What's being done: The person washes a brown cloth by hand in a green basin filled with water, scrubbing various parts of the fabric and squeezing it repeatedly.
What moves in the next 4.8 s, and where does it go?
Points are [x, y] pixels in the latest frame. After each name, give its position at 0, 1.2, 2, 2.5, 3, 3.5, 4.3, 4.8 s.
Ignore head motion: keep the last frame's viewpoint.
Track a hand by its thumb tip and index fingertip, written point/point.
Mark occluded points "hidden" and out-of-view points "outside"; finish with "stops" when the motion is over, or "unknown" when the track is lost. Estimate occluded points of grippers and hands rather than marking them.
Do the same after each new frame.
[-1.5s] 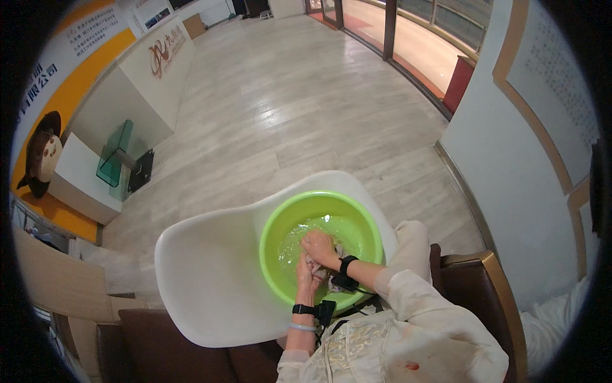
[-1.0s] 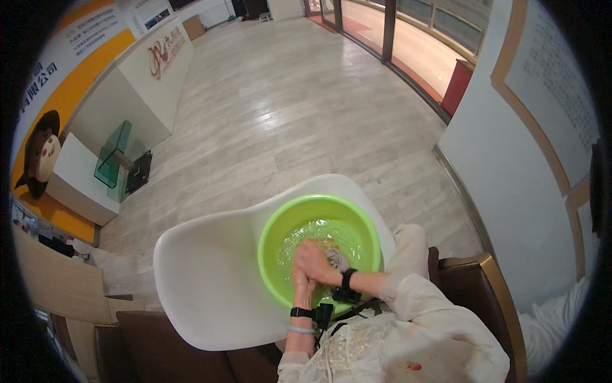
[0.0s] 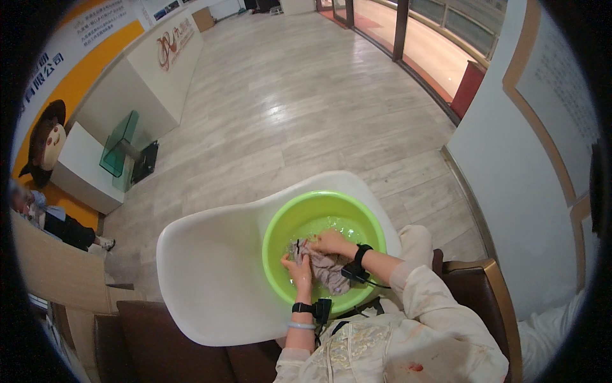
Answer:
left hand: [307, 256]/[289, 255] [302, 252]/[300, 253] [300, 252]/[311, 250] [301, 251]/[311, 247] [301, 256]/[310, 253] [309, 256]/[287, 251] [297, 251]/[308, 248] [300, 249]/[310, 244]
right hand: [313, 244]/[323, 243] [321, 240]/[319, 233] [297, 249]/[304, 248] [302, 249]/[306, 248] [300, 267]/[302, 265] [315, 241]/[317, 230] [300, 263]/[302, 260] [306, 250]/[309, 249]

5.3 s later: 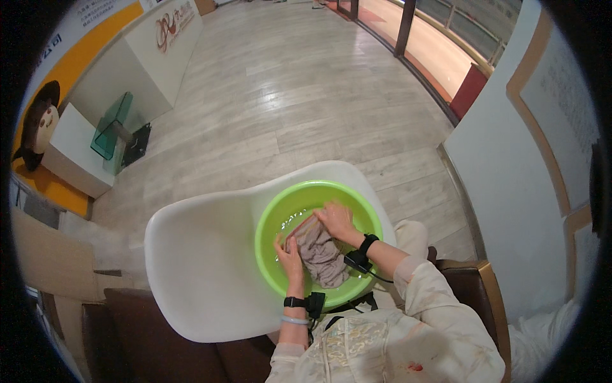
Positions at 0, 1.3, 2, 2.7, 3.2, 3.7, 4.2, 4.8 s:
wet light brown cloth: [318, 252] [323, 249] [323, 252] [330, 262] [327, 264] [319, 258] stops
left hand: [293, 239]/[284, 237] [312, 248]/[297, 240] [307, 242]/[299, 242] [292, 246]/[299, 239] [295, 244]/[308, 241] [295, 239]/[303, 240] [308, 247]/[296, 246] [296, 242]/[289, 240]
right hand: [319, 214]/[326, 212] [318, 213]/[322, 206] [323, 223]/[324, 214] [296, 250]/[300, 248] [298, 253]/[301, 251] [309, 224]/[317, 222] [317, 229]/[320, 223] [315, 232]/[321, 222]

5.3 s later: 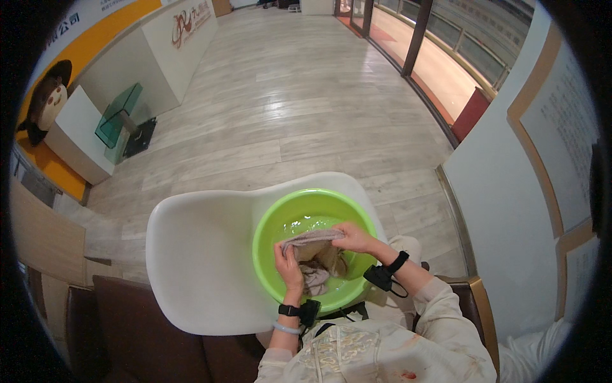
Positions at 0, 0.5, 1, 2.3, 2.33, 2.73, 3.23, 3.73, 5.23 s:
wet light brown cloth: [315, 257] [313, 258] [317, 251] [320, 252] [320, 252] [316, 265] [309, 269] [312, 267] [317, 255]
left hand: [289, 246]/[289, 245] [294, 249]/[289, 245] [287, 249]/[289, 243] [297, 241]/[300, 244] [296, 241]/[301, 243] [298, 240]/[311, 240] [297, 246]/[307, 246] [305, 245]/[313, 245] [298, 247]/[290, 243]
right hand: [334, 244]/[331, 237] [331, 239]/[326, 229] [340, 230]/[334, 216] [320, 223]/[323, 219] [316, 226]/[321, 223] [299, 235]/[306, 236] [292, 253]/[298, 254] [301, 239]/[307, 240] [323, 232]/[321, 222]

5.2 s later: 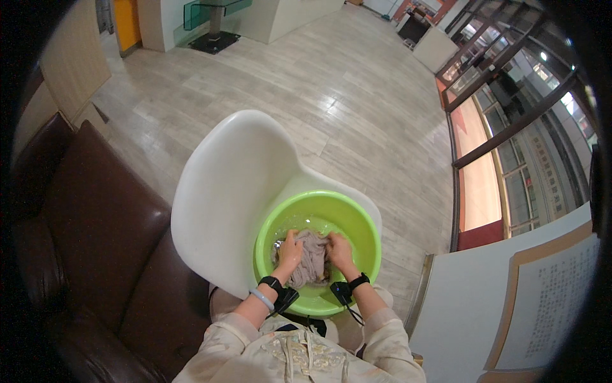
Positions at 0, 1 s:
wet light brown cloth: [310, 258] [292, 264]
left hand: [300, 241]/[295, 232] [297, 239]/[306, 242]
right hand: [328, 243]/[332, 234] [297, 246]/[302, 245]

